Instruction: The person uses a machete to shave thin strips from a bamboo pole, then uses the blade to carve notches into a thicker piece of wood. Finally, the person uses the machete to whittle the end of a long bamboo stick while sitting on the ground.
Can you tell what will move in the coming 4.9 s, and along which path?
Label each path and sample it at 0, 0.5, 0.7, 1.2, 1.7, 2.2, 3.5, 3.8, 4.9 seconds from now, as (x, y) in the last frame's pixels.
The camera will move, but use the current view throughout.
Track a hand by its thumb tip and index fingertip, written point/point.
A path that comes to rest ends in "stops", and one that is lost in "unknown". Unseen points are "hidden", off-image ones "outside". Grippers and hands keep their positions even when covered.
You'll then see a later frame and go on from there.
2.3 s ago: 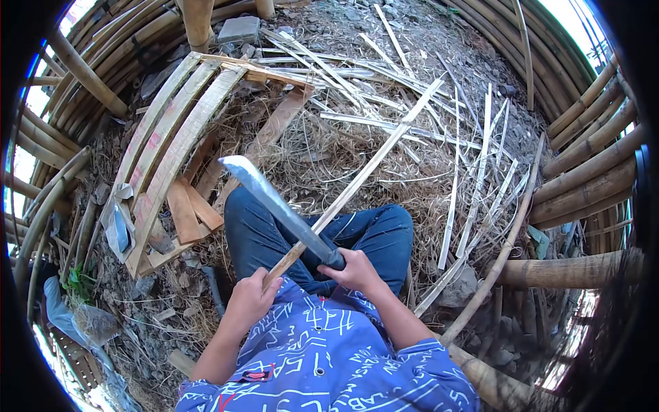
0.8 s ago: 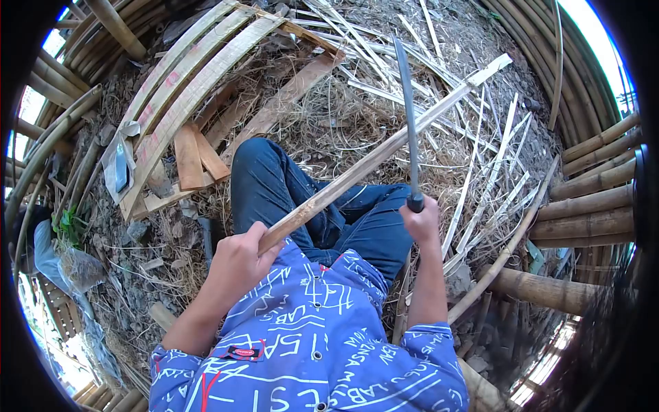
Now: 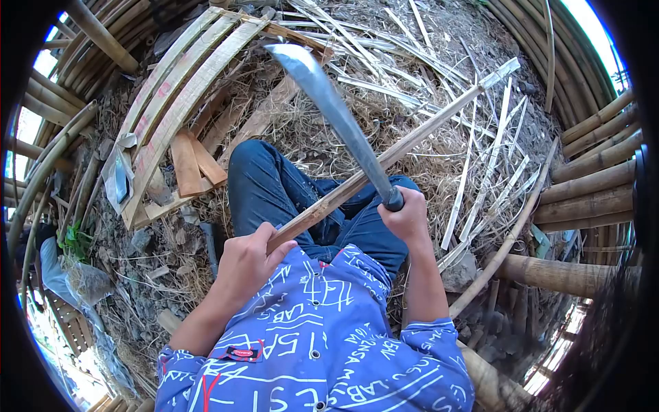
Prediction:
steel machete with dark handle: (342, 122) (376, 122) (329, 139) (288, 185) (306, 177) (416, 157) (412, 153) (336, 151) (398, 144)
long split bamboo stick: (389, 158) (384, 155) (368, 175) (373, 178) (369, 182) (345, 190) (342, 193) (357, 170) (336, 189)
left hand: (292, 244)/(270, 239) (284, 235)/(262, 235) (292, 243)/(285, 251) (295, 235)/(285, 251) (291, 238)/(281, 254) (255, 250)/(248, 268) (252, 262)/(247, 277) (277, 238)/(273, 252) (243, 268)/(238, 279)
right hand: (386, 198)/(393, 200) (391, 195)/(397, 197) (355, 213)/(359, 211) (336, 238)/(339, 235) (354, 226)/(359, 225) (417, 205)/(419, 208) (420, 201)/(424, 206) (362, 221)/(365, 221) (408, 191)/(411, 194)

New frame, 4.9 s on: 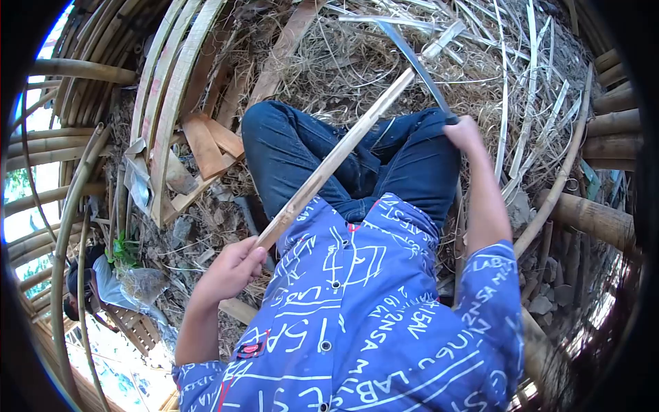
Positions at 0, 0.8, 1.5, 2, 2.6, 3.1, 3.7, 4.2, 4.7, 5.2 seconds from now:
steel machete with dark handle: (423, 73) (371, 71) (335, 88) (293, 115) (370, 77) (392, 66) (298, 108) (422, 63) (276, 134) (278, 138)
long split bamboo stick: (355, 135) (366, 122) (352, 111) (358, 110) (346, 113) (345, 108) (354, 105) (346, 113) (358, 104) (354, 108)
left hand: (264, 244)/(262, 257) (278, 235)/(277, 245) (261, 220)/(258, 224) (272, 215)/(267, 217) (255, 225)/(249, 229) (248, 219)/(243, 223) (264, 214)/(256, 218) (254, 221)/(248, 225) (267, 214)/(262, 220) (265, 215)/(261, 222)
right hand: (445, 125)/(449, 128) (415, 123)/(422, 122) (387, 148)/(394, 147) (361, 168)/(367, 165) (411, 133)/(418, 133) (415, 127)/(420, 129) (359, 165)/(366, 161) (444, 119)/(450, 123) (346, 184)/(351, 179) (355, 174)/(361, 168)

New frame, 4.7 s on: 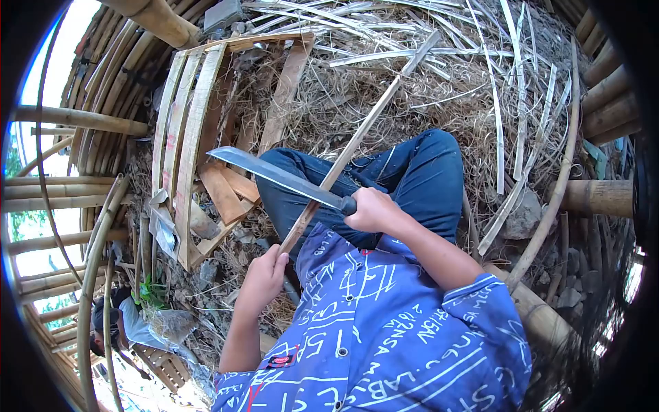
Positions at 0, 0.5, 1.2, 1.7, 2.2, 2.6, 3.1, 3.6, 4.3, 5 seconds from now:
steel machete with dark handle: (286, 179) (288, 182) (293, 183) (353, 134) (364, 127) (310, 157) (357, 107) (330, 140) (328, 148) (331, 140)
long split bamboo stick: (354, 142) (351, 147) (349, 148) (340, 144) (338, 150) (347, 142) stops
left hand: (286, 251)/(282, 257) (284, 252)/(281, 258) (281, 251)/(279, 257) (262, 259)/(260, 265) (259, 268)/(257, 277) (269, 260)/(264, 264) (266, 259)/(264, 264) (277, 258)/(277, 268) (286, 252)/(282, 271) (282, 257)/(283, 260)
right hand: (354, 216)/(359, 211) (362, 206)/(367, 199) (366, 200)/(371, 194) (413, 165)/(418, 161) (413, 169)/(419, 163) (362, 197)/(376, 187) (406, 144)/(414, 140) (384, 174)/(389, 169) stops

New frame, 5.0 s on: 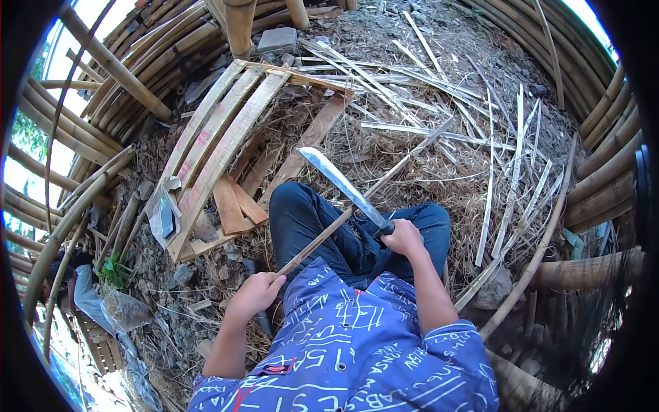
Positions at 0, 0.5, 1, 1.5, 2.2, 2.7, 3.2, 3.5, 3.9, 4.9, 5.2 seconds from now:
steel machete with dark handle: (349, 190) (362, 183) (373, 176) (335, 193) (383, 166) (385, 163) (386, 160) (414, 162) (390, 160) stops
long split bamboo stick: (366, 196) (365, 197) (357, 196) (360, 193) (353, 195) (344, 190) (345, 188) (345, 196) (349, 192) stops
left hand: (284, 276)/(281, 280) (284, 275)/(282, 277) (266, 278)/(262, 282) (269, 273)/(262, 280) (256, 276)/(248, 283) (247, 273)/(242, 279) (242, 274)/(237, 281) (237, 281)/(231, 291) (245, 272)/(241, 279) (248, 278)/(243, 282) (243, 278)/(239, 281)

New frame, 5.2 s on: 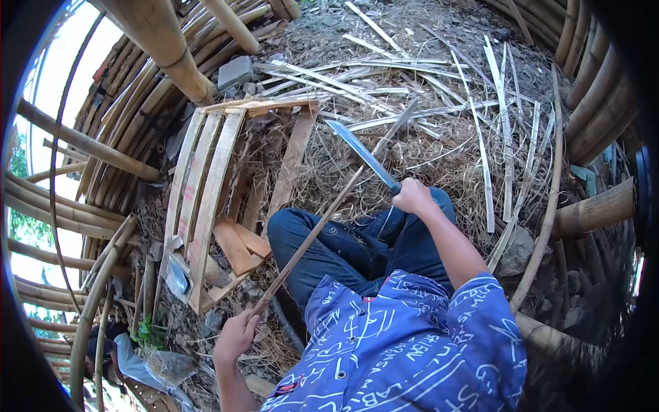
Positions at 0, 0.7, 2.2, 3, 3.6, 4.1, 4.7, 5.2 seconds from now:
steel machete with dark handle: (368, 157) (382, 145) (425, 143) (440, 144) (485, 150) (443, 125) (469, 205) (434, 165)
long split bamboo stick: (335, 205) (329, 204) (347, 219) (361, 215) (288, 202) (309, 187) (322, 172) (336, 162)
left hand: (257, 315)/(255, 318) (251, 315)/(249, 316) (225, 332)/(221, 337) (234, 322)/(228, 327) (205, 325)/(202, 331) (230, 305)/(228, 316) (269, 305)/(268, 319) (290, 291)/(290, 304)
right hand: (400, 195)/(406, 191) (415, 181)/(420, 176) (453, 187)/(457, 185) (457, 195)/(462, 196) (492, 192)/(498, 195) (455, 194)/(460, 197) (458, 201)/(456, 206) (436, 213)/(437, 212)

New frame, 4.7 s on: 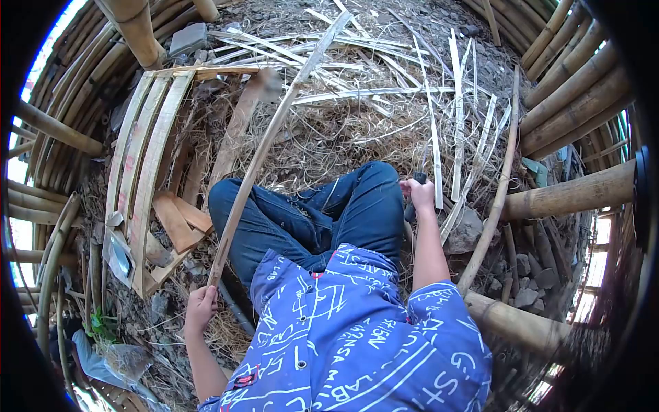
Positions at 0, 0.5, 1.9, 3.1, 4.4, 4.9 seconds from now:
steel machete with dark handle: (418, 181) (385, 139) (312, 148) (250, 202) (279, 192) (371, 154)
long split bamboo stick: (268, 139) (284, 129) (319, 153) (309, 148) (343, 167) (329, 175)
left hand: (213, 283)/(213, 299) (233, 267)/(235, 281) (281, 268)/(272, 267) (267, 257)/(257, 258) (291, 243)/(273, 242) (272, 261)/(254, 261)
right hand: (407, 176)/(405, 181) (384, 187)/(386, 186) (354, 187)/(355, 182) (311, 236)/(311, 230) (341, 237)/(341, 232) (399, 200)/(401, 200)

